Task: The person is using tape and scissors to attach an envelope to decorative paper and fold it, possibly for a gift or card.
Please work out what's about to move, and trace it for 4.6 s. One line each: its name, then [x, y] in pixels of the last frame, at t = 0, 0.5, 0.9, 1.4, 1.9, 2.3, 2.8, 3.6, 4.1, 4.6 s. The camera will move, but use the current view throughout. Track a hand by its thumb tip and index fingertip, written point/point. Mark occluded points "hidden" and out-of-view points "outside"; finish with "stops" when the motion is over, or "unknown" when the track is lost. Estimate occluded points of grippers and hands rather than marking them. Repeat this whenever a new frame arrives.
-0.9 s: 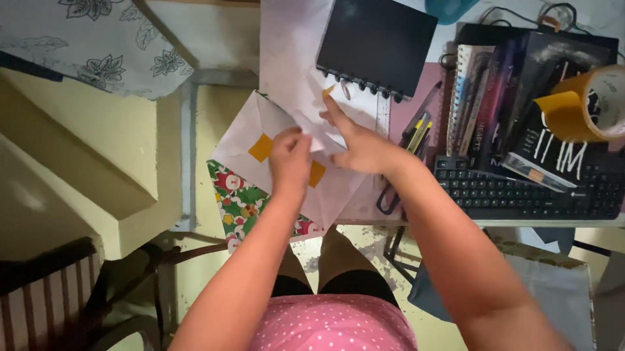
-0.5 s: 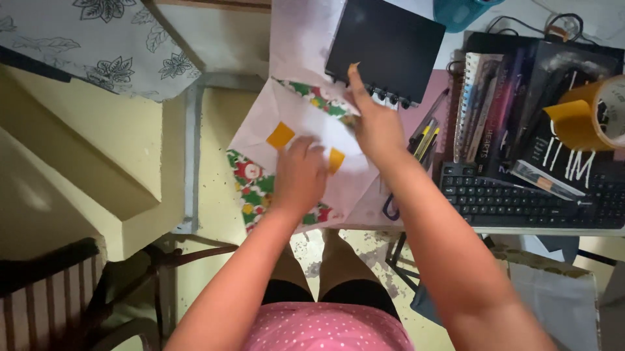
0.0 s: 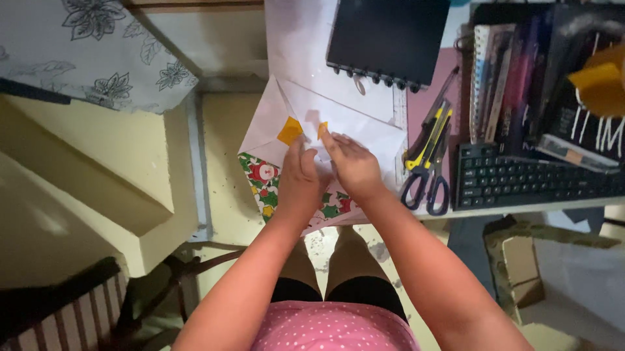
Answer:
white envelope folded from Christmas wrapping paper: [314, 151] [315, 159] [313, 160] [306, 166] [302, 169] [304, 171] [303, 171] [313, 173] [315, 172] [309, 176]
small piece of yellow tape: [322, 128] [335, 131] [378, 136] [361, 135] [394, 119] [365, 167] [348, 163] [325, 185] [320, 189] [317, 193]
left hand: [329, 175]/[313, 150] [323, 178]/[323, 147] [328, 181]/[321, 146] [306, 177]/[311, 162] [300, 194]/[306, 172] [302, 191]/[303, 181] [302, 188]/[304, 180] [295, 207]/[310, 188] [300, 201]/[316, 179] [320, 158]/[335, 134]
right hand: [337, 156]/[324, 129] [334, 167]/[337, 127] [372, 163]/[380, 138] [359, 164]/[362, 136] [378, 159]/[397, 117] [346, 194]/[366, 171] [348, 189]/[355, 165] [341, 206]/[330, 183] [336, 209]/[321, 192] [334, 213]/[317, 195]

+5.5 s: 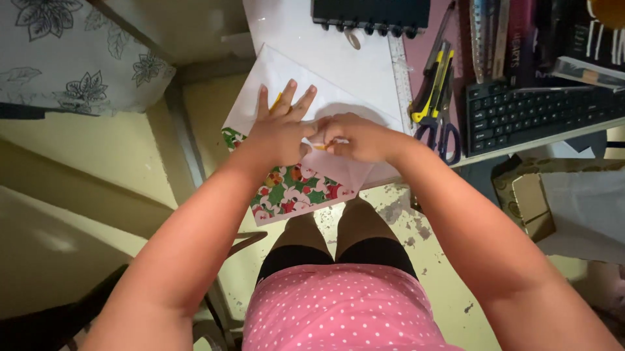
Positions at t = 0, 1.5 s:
left hand: [302, 155]/[319, 134] [301, 152]/[328, 123]

